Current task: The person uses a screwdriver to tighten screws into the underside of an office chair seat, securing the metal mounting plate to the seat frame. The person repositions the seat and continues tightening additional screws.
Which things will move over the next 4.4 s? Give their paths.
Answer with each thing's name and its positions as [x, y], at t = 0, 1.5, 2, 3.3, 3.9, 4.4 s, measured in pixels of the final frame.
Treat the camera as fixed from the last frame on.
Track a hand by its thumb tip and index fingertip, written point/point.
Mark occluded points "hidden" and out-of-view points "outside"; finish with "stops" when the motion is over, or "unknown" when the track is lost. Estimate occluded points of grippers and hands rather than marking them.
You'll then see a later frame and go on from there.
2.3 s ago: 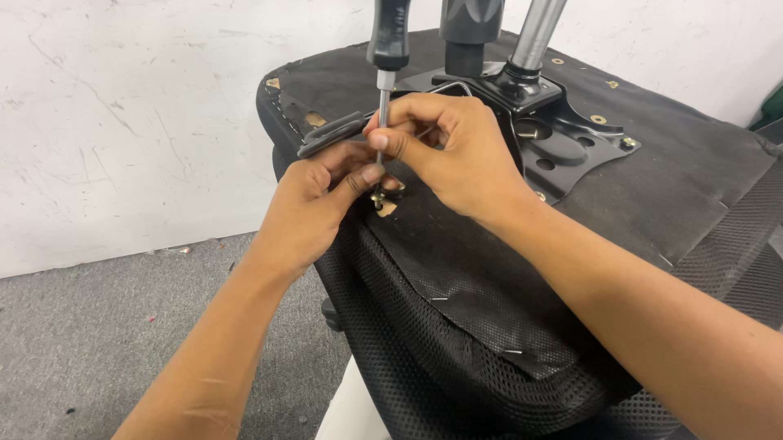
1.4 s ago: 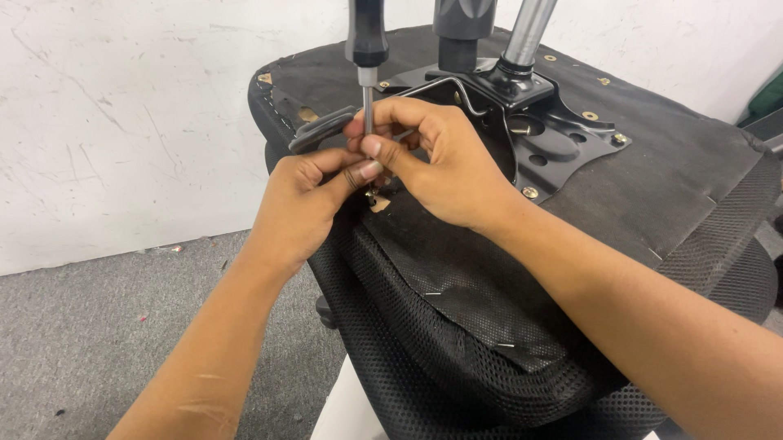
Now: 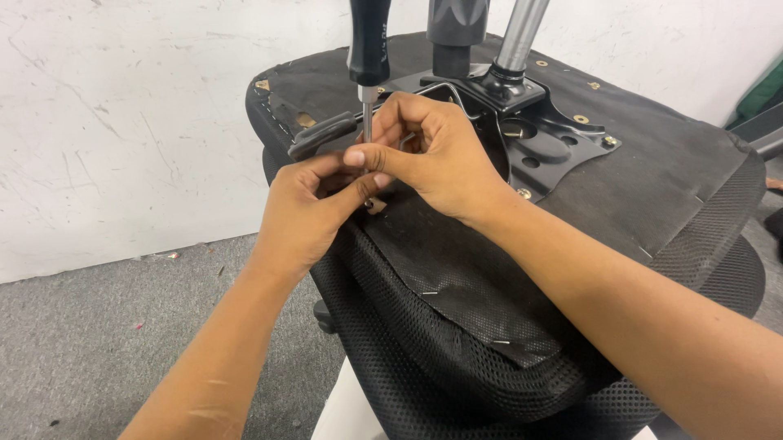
black-handled screwdriver: [368, 83] [354, 83] [389, 81] [381, 86] [392, 88] [385, 85]
left hand: [380, 179]/[384, 166] [374, 176]/[373, 167] [367, 178]/[383, 174] [392, 193]/[380, 181] [375, 185]/[374, 179] [391, 192]/[378, 183]
right hand: [356, 158]/[380, 151] [361, 143]/[355, 138] [368, 140]/[363, 136] [363, 148]/[367, 138] [365, 135]/[353, 124] [370, 134]/[360, 125]

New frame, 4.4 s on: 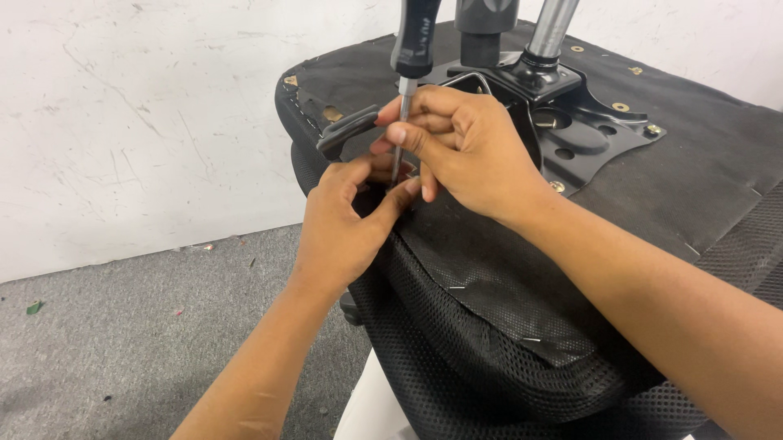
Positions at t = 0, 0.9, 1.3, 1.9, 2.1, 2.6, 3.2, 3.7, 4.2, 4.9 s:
black-handled screwdriver: [410, 77] [432, 80] [404, 80] [385, 79] [375, 85] [376, 76] [376, 83] [380, 77] [410, 76] [385, 75]
left hand: [416, 187]/[402, 178] [405, 187]/[394, 163] [405, 176]/[396, 172] [408, 168]/[405, 161] [404, 168]/[401, 165] [394, 162]/[407, 174] [401, 168]/[396, 169] [399, 167]/[400, 162] [422, 185]/[414, 178] [400, 168]/[406, 164]
right hand: [395, 128]/[385, 119] [406, 124]/[388, 124] [381, 133]/[384, 134] [392, 130]/[382, 123] [387, 140]/[388, 128] [391, 140]/[379, 130] [389, 149]/[395, 140] [391, 142]/[382, 127] [396, 144]/[412, 134] [397, 134]/[391, 119]

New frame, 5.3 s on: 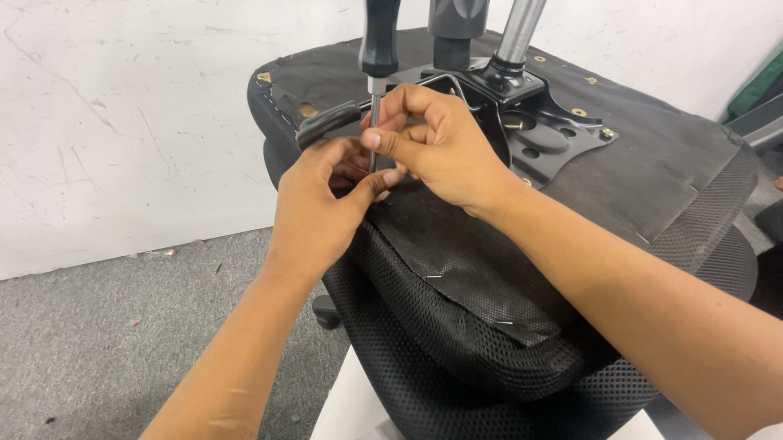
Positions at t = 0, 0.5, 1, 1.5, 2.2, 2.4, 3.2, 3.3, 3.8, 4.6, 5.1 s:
black-handled screwdriver: [378, 77] [379, 74] [393, 76] [377, 76] [396, 79] [389, 80] [355, 80] [361, 81] [361, 81] [366, 78] [351, 77]
left hand: [395, 176]/[377, 167] [378, 169]/[380, 164] [390, 168]/[376, 168] [376, 166]/[380, 174] [378, 171]/[371, 167] [372, 170]/[368, 166] [377, 168]/[367, 154] [379, 169]/[371, 168] [371, 171]/[372, 172] [385, 165]/[379, 144] [381, 169]/[377, 161]
right hand: [368, 136]/[373, 129] [370, 125]/[358, 117] [364, 133]/[382, 130] [368, 124]/[360, 119] [364, 132]/[366, 131] [377, 127]/[355, 119] [351, 142]/[363, 133] [354, 137]/[358, 134] [362, 140]/[361, 138] [361, 139]/[373, 140] [368, 93]/[347, 81]

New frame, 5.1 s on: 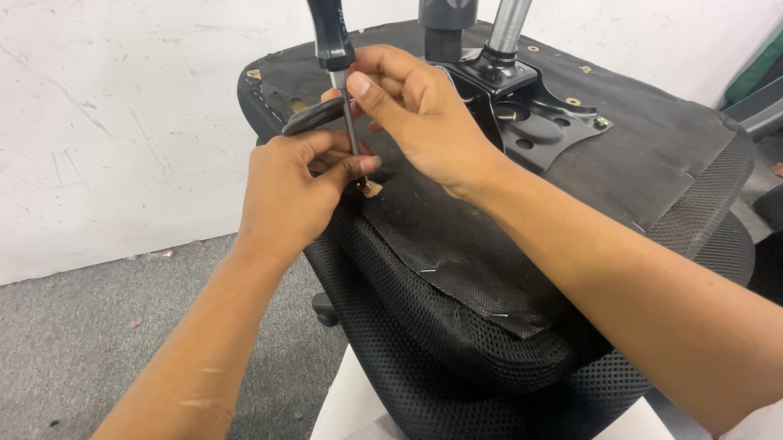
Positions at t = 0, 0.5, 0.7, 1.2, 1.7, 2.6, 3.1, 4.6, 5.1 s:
black-handled screwdriver: [338, 70] [363, 71] [369, 70] [353, 69] [346, 65] [343, 65] [344, 67] [342, 70] [352, 68]
left hand: [371, 163]/[367, 155] [369, 158]/[377, 167] [367, 156]/[379, 169] [377, 141]/[375, 130] [365, 133]/[377, 146] [359, 134]/[376, 141] [365, 133]/[374, 146] [370, 138]/[381, 155] [367, 142]/[375, 138]
right hand: [354, 86]/[334, 74] [364, 63]/[335, 47] [377, 54]/[348, 18] [335, 68]/[359, 61] [345, 27]/[317, 16] [338, 43]/[328, 27] [335, 33]/[313, 17] [315, 62]/[315, 21] [324, 75]/[355, 39]

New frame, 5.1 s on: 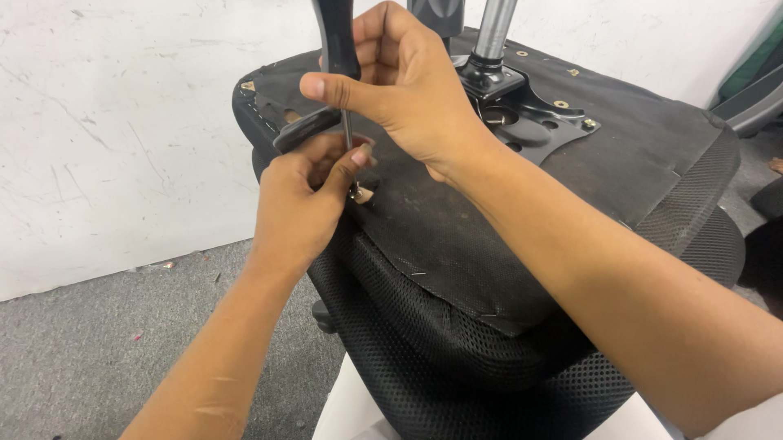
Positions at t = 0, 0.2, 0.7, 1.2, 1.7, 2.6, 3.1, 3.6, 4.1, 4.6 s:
left hand: [360, 151]/[369, 147] [361, 155]/[361, 161] [363, 158]/[369, 163] [356, 143]/[371, 161] [361, 153]/[361, 164] [363, 156]/[367, 168] [375, 164]/[366, 166] [369, 159]/[372, 157] [361, 153]/[371, 158] [373, 165]/[372, 156]
right hand: [315, 89]/[344, 52] [325, 58]/[315, 36] [314, 80]/[333, 52] [317, 77]/[306, 39] [333, 63]/[324, 36] [345, 60]/[311, 41] [310, 92]/[347, 73] [336, 69]/[314, 53] [341, 72]/[323, 53] [323, 95]/[334, 64]

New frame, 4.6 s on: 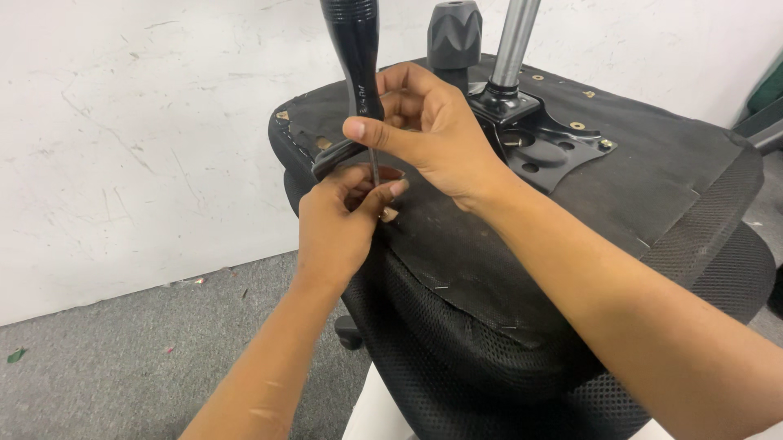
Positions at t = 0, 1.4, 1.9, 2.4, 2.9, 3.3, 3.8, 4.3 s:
right hand: [356, 128]/[363, 99] [355, 130]/[377, 106] [355, 122]/[385, 98] [354, 118]/[363, 95] [355, 112]/[357, 94] [351, 116]/[370, 97] [380, 104]/[350, 88] [354, 119]/[377, 101]

